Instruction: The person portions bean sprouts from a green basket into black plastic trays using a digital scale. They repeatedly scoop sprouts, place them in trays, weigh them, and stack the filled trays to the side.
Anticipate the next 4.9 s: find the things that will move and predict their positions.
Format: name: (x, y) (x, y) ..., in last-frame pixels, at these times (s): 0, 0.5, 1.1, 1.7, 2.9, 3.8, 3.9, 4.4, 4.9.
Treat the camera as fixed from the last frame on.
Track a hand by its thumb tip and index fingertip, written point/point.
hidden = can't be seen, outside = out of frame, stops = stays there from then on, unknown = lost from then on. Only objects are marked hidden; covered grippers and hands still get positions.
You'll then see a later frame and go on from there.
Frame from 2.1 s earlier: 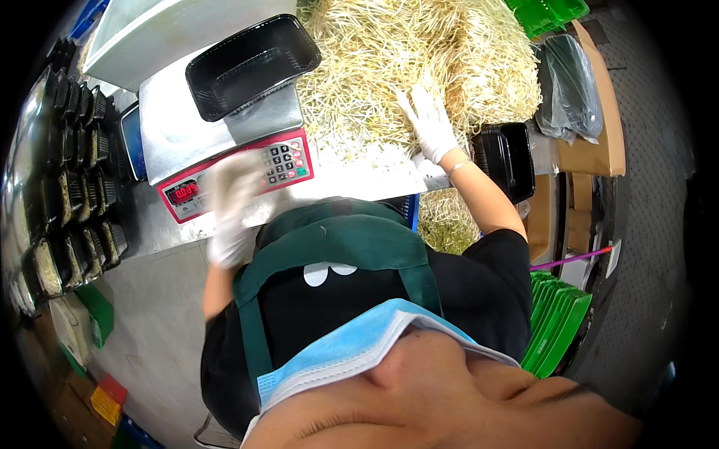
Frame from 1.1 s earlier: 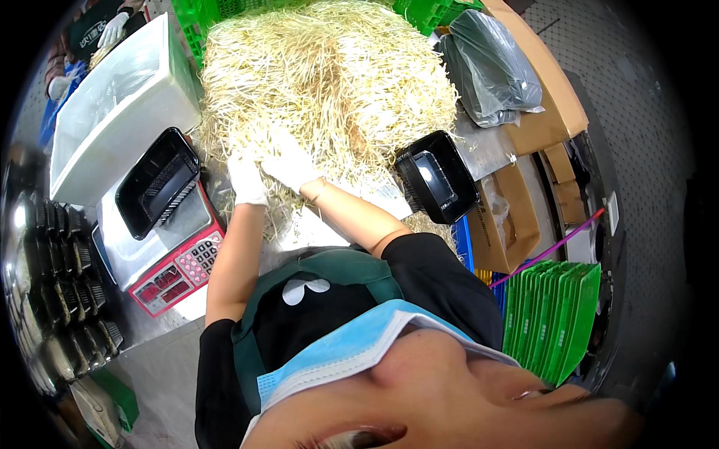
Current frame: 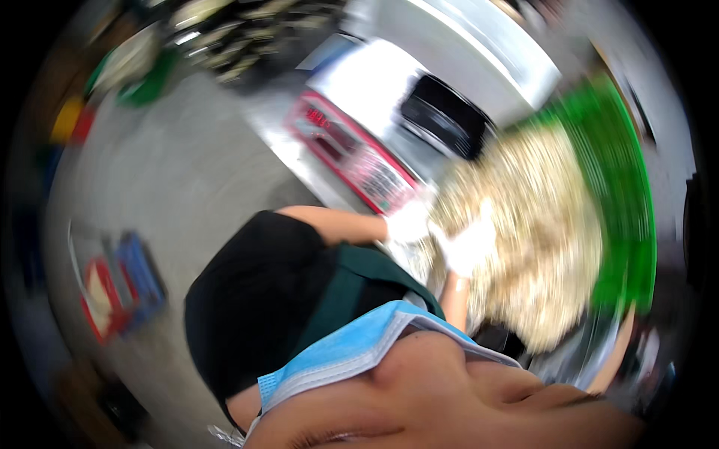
black plastic tray: (446, 117) (446, 117) (446, 117) (446, 117) (446, 117) (436, 134) (431, 131) (426, 135) (428, 126)
handful of bean sprouts: hidden hidden (442, 220) (480, 218) (452, 200) (422, 117) (414, 115) (433, 148) (438, 138)
left hand: (427, 226)/(429, 187) (440, 201)/(436, 171) (418, 234)/(467, 191) (443, 201)/(474, 185) (423, 169)/(440, 164) (407, 130)/(413, 95) (406, 119)/(406, 86) (437, 141)/(443, 120) (433, 147)/(464, 117)
right hand: (434, 221)/(485, 200) (475, 226)/(493, 189) (434, 249)/(477, 210) (499, 238)/(517, 214) (442, 216)/(479, 195) (408, 134)/(444, 104) (398, 134)/(432, 107) (449, 168)/(453, 144) (447, 161)/(472, 140)

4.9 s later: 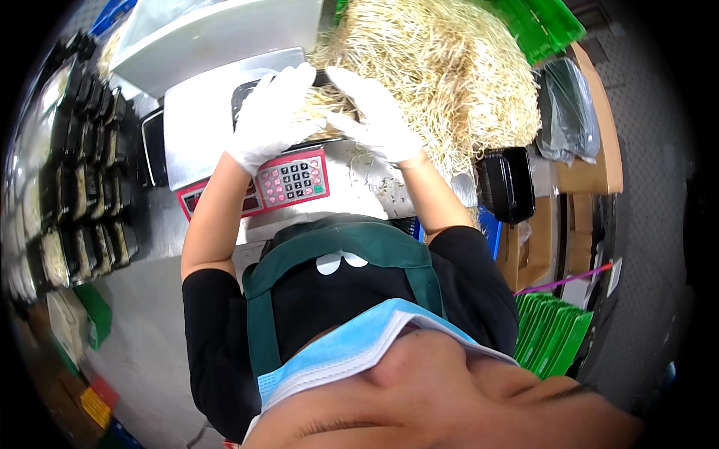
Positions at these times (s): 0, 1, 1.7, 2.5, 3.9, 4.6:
handful of bean sprouts: (312, 110) (290, 101) stops
handful of bean sprouts: hidden hidden (392, 142) (386, 157) (384, 161) (399, 78)
left hand: (316, 120)/(314, 72) (384, 198)/(390, 185) (375, 157)/(366, 132) (357, 196)/(373, 168) (353, 182)/(360, 157) (342, 176)/(355, 155)
right hand: (338, 120)/(341, 82) (434, 98)/(425, 84) (396, 137)/(394, 95) (401, 161)/(394, 128) (405, 172)/(404, 133) (392, 103)/(391, 62)

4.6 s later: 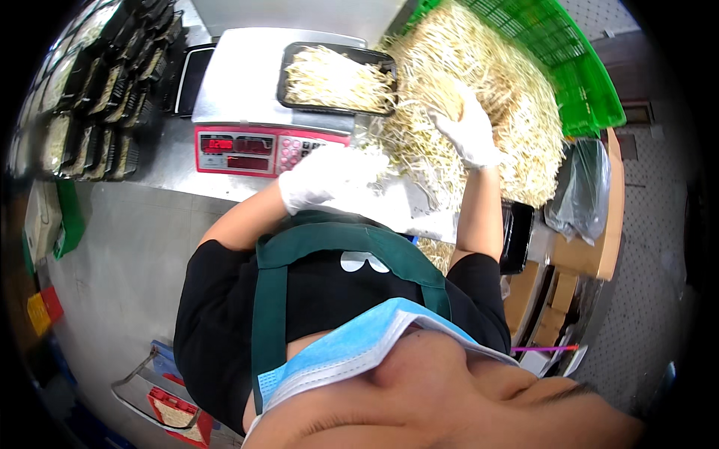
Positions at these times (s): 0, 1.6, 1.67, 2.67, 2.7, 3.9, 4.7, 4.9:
black plastic tray: (338, 79) (317, 76) (317, 78) (305, 82) (306, 82) (300, 68) (313, 84) (304, 87)
clear plastic lid: hidden hidden hidden hidden hidden (308, 20) (316, 83) (307, 87)
handful of bean sprouts: (443, 99) (331, 82) (333, 82) (325, 81) (323, 88) (300, 68) (313, 84) (304, 87)
left hand: (359, 169)/(378, 153) (341, 97)/(346, 53) (340, 94)/(345, 53) (330, 109)/(327, 59) (331, 108)/(327, 58) (274, 60)/(258, 15) (278, 52)/(273, 40) (279, 53)/(272, 30)
right hand: (428, 119)/(440, 82) (339, 88)/(340, 65) (335, 81)/(345, 59) (314, 74)/(337, 32) (312, 60)/(335, 22) (413, 18)/(419, 3) (359, 57)/(362, 55) (342, 65)/(357, 40)

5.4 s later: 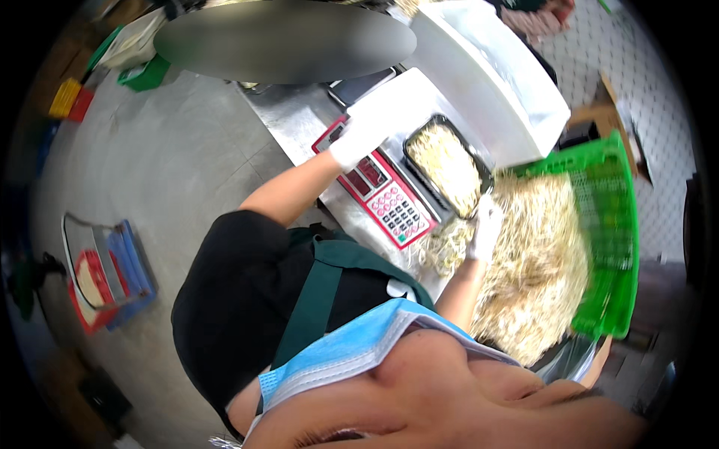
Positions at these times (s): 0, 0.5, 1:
black plastic tray: (447, 166) (326, 88) outside
clear plastic lid: (448, 165) (329, 83) outside
handful of bean sprouts: (447, 166) (326, 85) outside
left hand: (392, 118)/(399, 114) (248, 166)/(259, 172) (159, 186)/(168, 188)
right hand: (483, 193)/(483, 192) (386, 93)/(374, 94) (292, 35)/(289, 40)

